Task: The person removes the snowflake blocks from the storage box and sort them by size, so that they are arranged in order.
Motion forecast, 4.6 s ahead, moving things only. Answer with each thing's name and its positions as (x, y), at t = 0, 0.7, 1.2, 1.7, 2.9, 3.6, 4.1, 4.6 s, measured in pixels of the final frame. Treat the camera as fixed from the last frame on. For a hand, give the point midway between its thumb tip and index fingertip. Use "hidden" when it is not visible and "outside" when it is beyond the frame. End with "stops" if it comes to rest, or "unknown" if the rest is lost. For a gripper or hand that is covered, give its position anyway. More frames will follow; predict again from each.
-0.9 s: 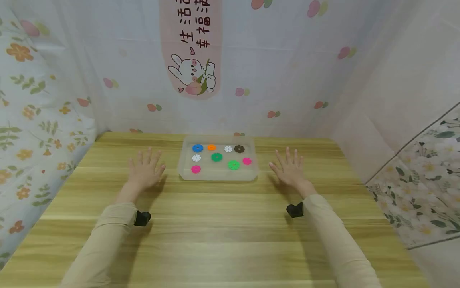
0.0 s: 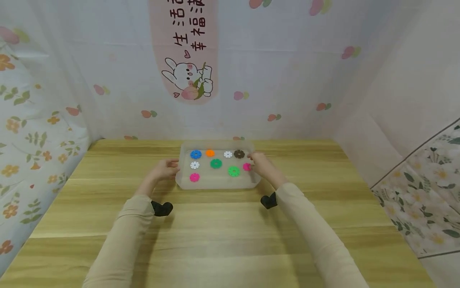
pink snowflake block: (247, 166) (241, 167) (241, 166) (221, 171) (183, 215) stops
right hand: (251, 162) (245, 169) (244, 165) (225, 171) (192, 184) (196, 178) (194, 176) (194, 175)

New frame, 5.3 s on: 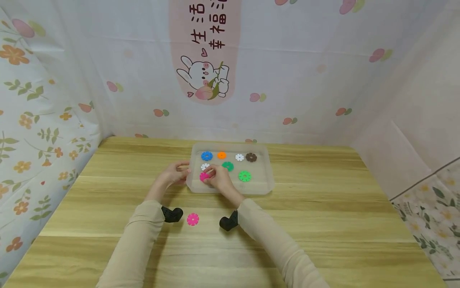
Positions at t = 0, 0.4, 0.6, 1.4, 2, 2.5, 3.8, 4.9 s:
pink snowflake block: (205, 176) (205, 176) (205, 176) (209, 174) (213, 178) (209, 194) (207, 218) (207, 219)
right hand: (206, 177) (207, 178) (206, 177) (212, 174) (217, 178) (214, 193) (212, 217) (209, 171)

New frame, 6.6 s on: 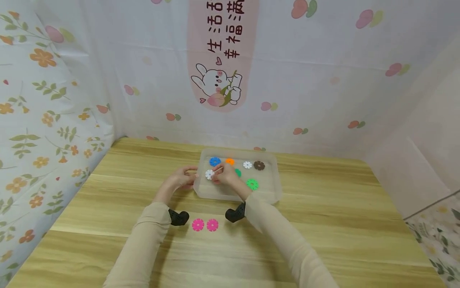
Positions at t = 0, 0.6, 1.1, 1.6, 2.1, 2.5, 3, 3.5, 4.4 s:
white snowflake block: (210, 174) (217, 179) (226, 183) (229, 193) (229, 213) (229, 223) stops
right hand: (213, 176) (221, 179) (229, 181) (233, 191) (233, 212) (232, 223) (232, 221) (238, 198) (250, 169)

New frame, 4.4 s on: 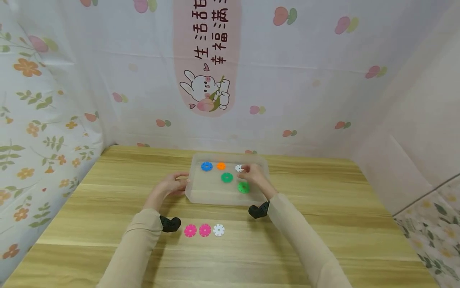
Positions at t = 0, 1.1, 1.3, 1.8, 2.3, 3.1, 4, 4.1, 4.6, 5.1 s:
white snowflake block: (239, 168) (238, 169) (237, 169) (238, 169) (238, 171) (235, 194) (234, 226) stops
right hand: (242, 172) (239, 172) (240, 170) (240, 170) (243, 173) (241, 195) (239, 226) (239, 226) (239, 225) (236, 214)

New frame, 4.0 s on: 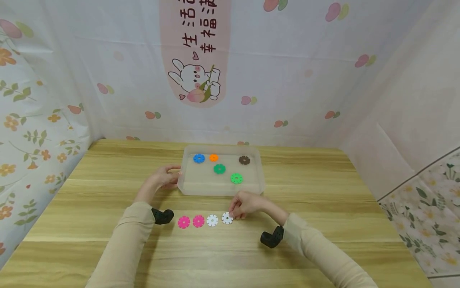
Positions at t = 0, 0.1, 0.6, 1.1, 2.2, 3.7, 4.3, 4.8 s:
orange snowflake block: (213, 158) (213, 158) (213, 158) (213, 158) (213, 158) (214, 162) (219, 168) (232, 183)
right hand: (232, 218) (232, 218) (232, 217) (229, 205) (216, 161) (218, 162) (223, 167) (236, 181)

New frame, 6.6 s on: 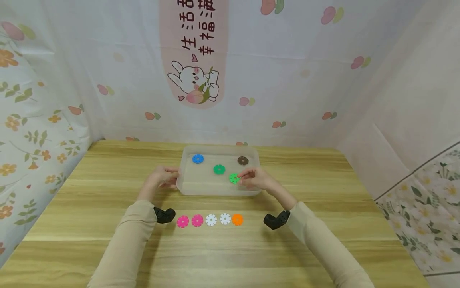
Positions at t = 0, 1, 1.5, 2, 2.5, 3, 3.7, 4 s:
light green snowflake block: (235, 178) (234, 178) (236, 177) (242, 181) (245, 196) (250, 211) (252, 221) (252, 221)
right hand: (241, 181) (239, 179) (241, 177) (247, 180) (250, 194) (254, 209) (256, 213) (256, 207)

